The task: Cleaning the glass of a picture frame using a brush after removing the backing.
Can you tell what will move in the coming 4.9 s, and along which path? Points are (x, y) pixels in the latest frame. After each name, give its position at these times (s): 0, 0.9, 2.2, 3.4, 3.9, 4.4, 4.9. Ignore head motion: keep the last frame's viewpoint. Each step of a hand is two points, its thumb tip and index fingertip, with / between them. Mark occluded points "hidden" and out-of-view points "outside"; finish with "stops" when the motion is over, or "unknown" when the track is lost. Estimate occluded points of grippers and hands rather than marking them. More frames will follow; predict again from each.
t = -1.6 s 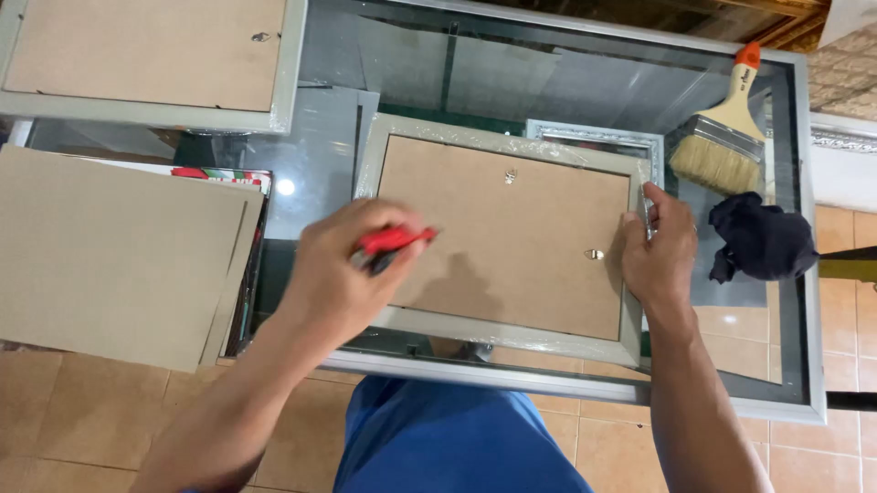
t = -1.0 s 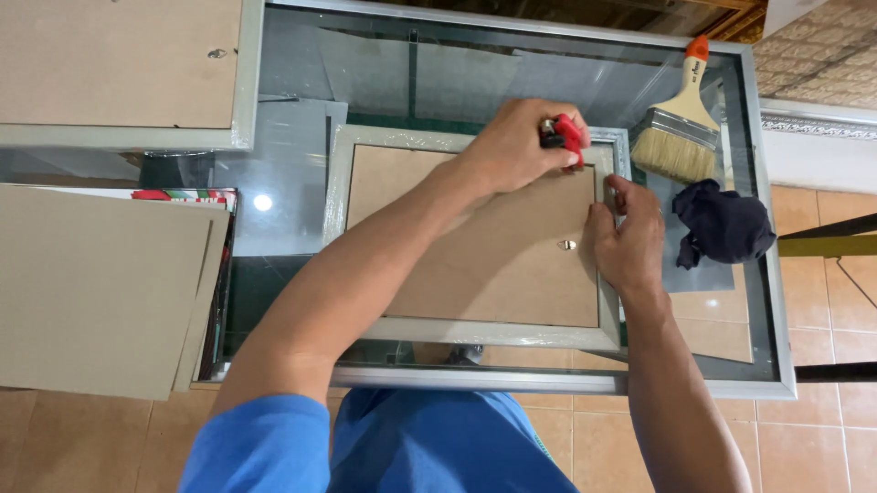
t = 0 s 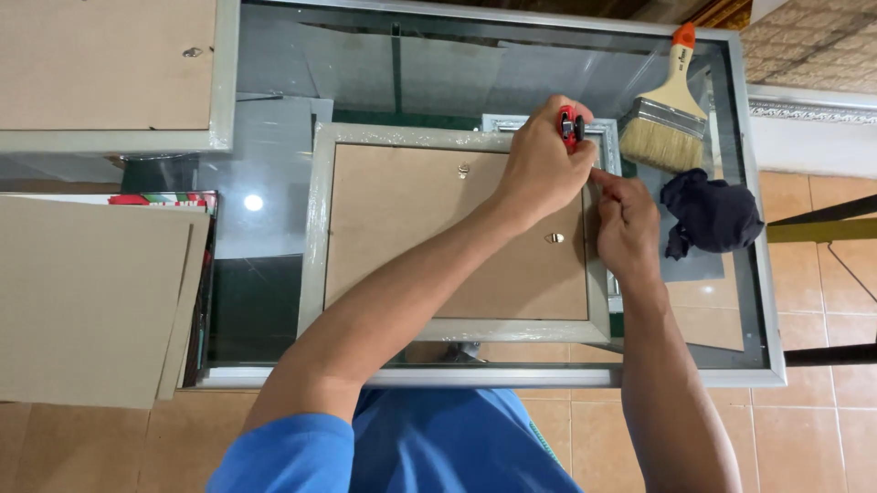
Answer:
red utility knife: (570, 129) (577, 201) (304, 277) (268, 129) (548, 123) (565, 287) (277, 159)
left hand: (582, 146)/(586, 121) (594, 208)/(589, 185) (379, 271)/(384, 261) (316, 139)/(324, 123) (567, 125)/(559, 124) (588, 299)/(580, 289) (322, 139)/(312, 131)
right hand: (608, 202)/(590, 177) (615, 197)/(594, 170) (588, 203)/(593, 174) (590, 206)/(597, 177) (608, 193)/(595, 174) (599, 194)/(593, 169) (589, 206)/(593, 175)

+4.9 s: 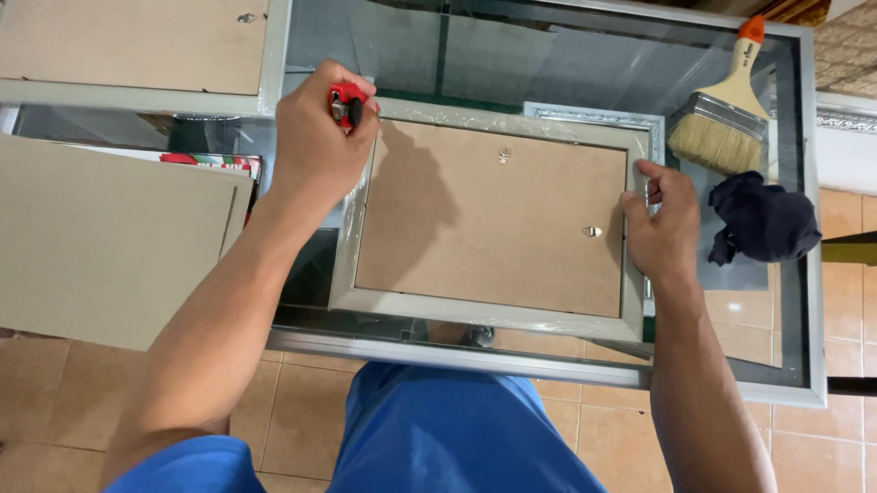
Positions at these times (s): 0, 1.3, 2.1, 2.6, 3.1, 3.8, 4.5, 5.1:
red utility knife: (348, 105) (608, 278) (280, 220) (256, 215) stops
left hand: (372, 105)/(363, 96) (629, 308)/(624, 296) (294, 221)/(272, 204) (409, 141)/(410, 116) (434, 127)/(431, 125) (363, 217)/(355, 219) (402, 285)/(400, 293) (396, 300)/(394, 303)
right hand: (632, 199)/(641, 168) (628, 196)/(641, 161) (629, 200)/(639, 165) (586, 166)/(581, 154) (576, 147)/(578, 143) (621, 248)/(632, 255) (563, 311)/(565, 317) (584, 323)/(581, 315)

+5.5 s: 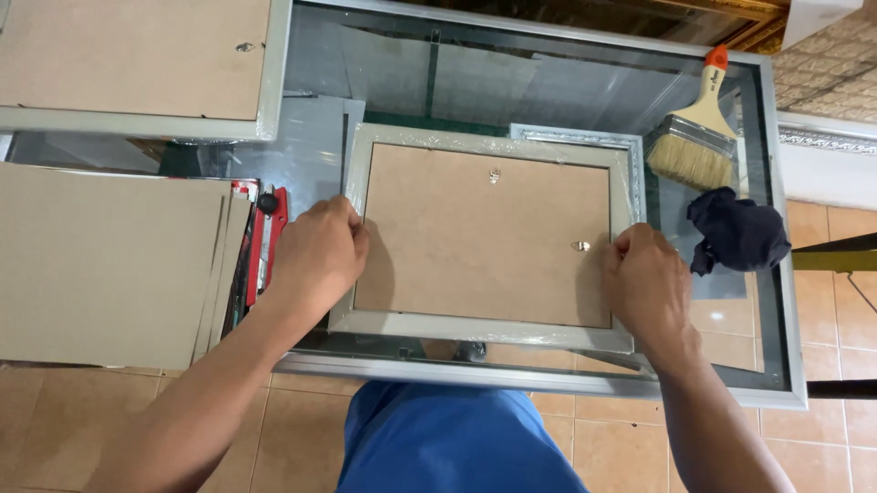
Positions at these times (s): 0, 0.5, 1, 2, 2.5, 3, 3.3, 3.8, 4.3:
brown backing board with metal hangers: (486, 236) (486, 236) (486, 236) (480, 235) (484, 227) (518, 21) (501, 47) (494, 90) (491, 84)
left hand: (356, 231)/(348, 233) (354, 229)/(352, 235) (418, 148)/(423, 143) (361, 125)/(362, 119) (364, 129)/(364, 125) (363, 133)/(364, 128) (369, 133)/(367, 124) (374, 131)/(382, 124) (386, 128)/(372, 124)
right hand: (612, 253)/(620, 261) (617, 245)/(615, 251) (558, 164)/(558, 162) (499, 177)/(500, 175) (519, 174)/(505, 153) outside outside (554, 136)/(564, 116) (548, 202)/(566, 180)

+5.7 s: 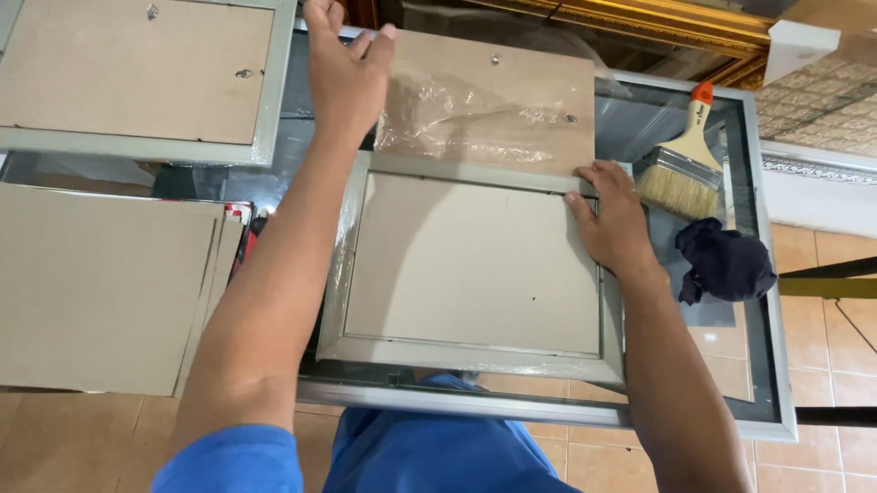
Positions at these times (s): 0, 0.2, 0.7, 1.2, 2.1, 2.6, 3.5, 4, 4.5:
pale cardboard insert sheet: (477, 263) (477, 263) (477, 263) (477, 263) (490, 268) (688, 219) (565, 428) hidden hidden
left hand: (388, 45)/outside (396, 132)/(384, 116) (406, 153)/(393, 130) (417, 233)/(374, 133) (418, 236)/(365, 138) (407, 183)/(365, 137) (389, 154)/(357, 129) (367, 155)/(363, 135) (368, 174)/(372, 149)
right hand: (573, 197)/(582, 171) (570, 195)/(582, 168) (563, 192)/(582, 168) (600, 215)/(600, 195) (668, 192)/(641, 180) (817, 323)/(805, 297) (720, 400)/(705, 388) (580, 377)/(575, 380) (857, 464)/outside

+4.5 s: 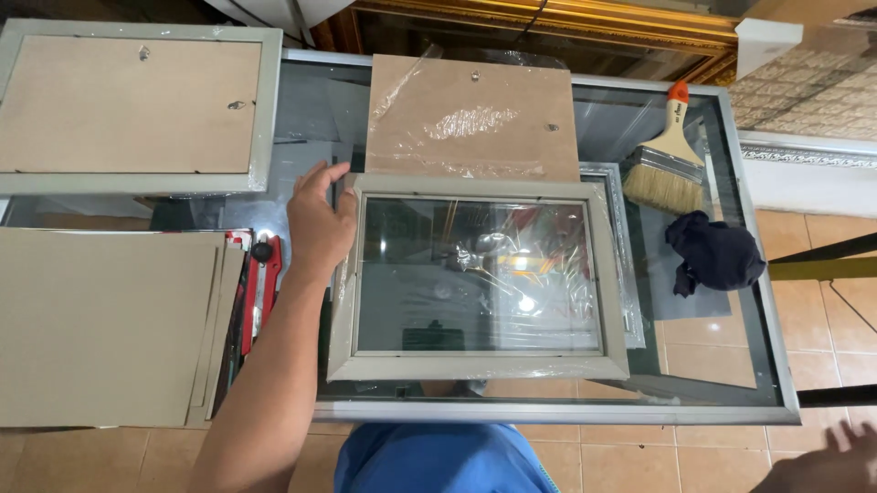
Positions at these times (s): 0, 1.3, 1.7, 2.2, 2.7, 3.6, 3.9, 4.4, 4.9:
wide paintbrush with orange-tipped handle: (669, 156) (444, 211) (589, 219) (544, 216) (403, 269) (527, 302) (621, 201) (493, 223) (457, 244)
left hand: (346, 196)/(348, 173) (473, 327)/(469, 280) unknown
right hand: (846, 436)/(868, 426) (417, 264)/(451, 189) (549, 254)/(591, 187) (506, 261)/(539, 210) (375, 320)/(401, 252) (528, 300)/(503, 284) (621, 226)/(625, 194) (510, 264)/(495, 239) (472, 290)/(463, 256)

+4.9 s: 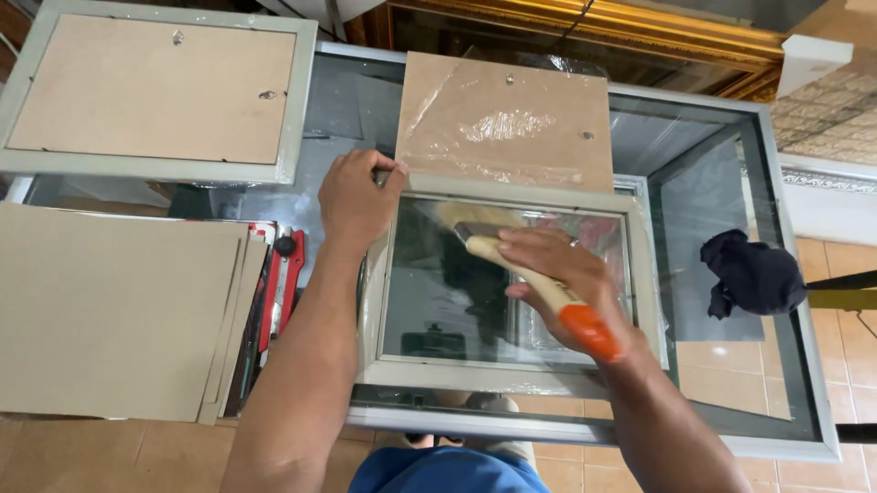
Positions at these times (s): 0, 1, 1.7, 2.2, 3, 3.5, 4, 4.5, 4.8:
wide paintbrush with orange-tipped handle: (493, 245) (476, 412) (557, 215) (603, 201) (574, 226) (563, 221) (463, 232) (540, 236) (580, 253)
right hand: (504, 294)/(497, 259) (539, 389)/(506, 372) (586, 278)/(579, 241) (646, 261)/(644, 224) (725, 205)/(703, 203) (674, 219)/(668, 199) (563, 232)/(556, 216) (644, 229)/(636, 212) (690, 239)/(675, 229)

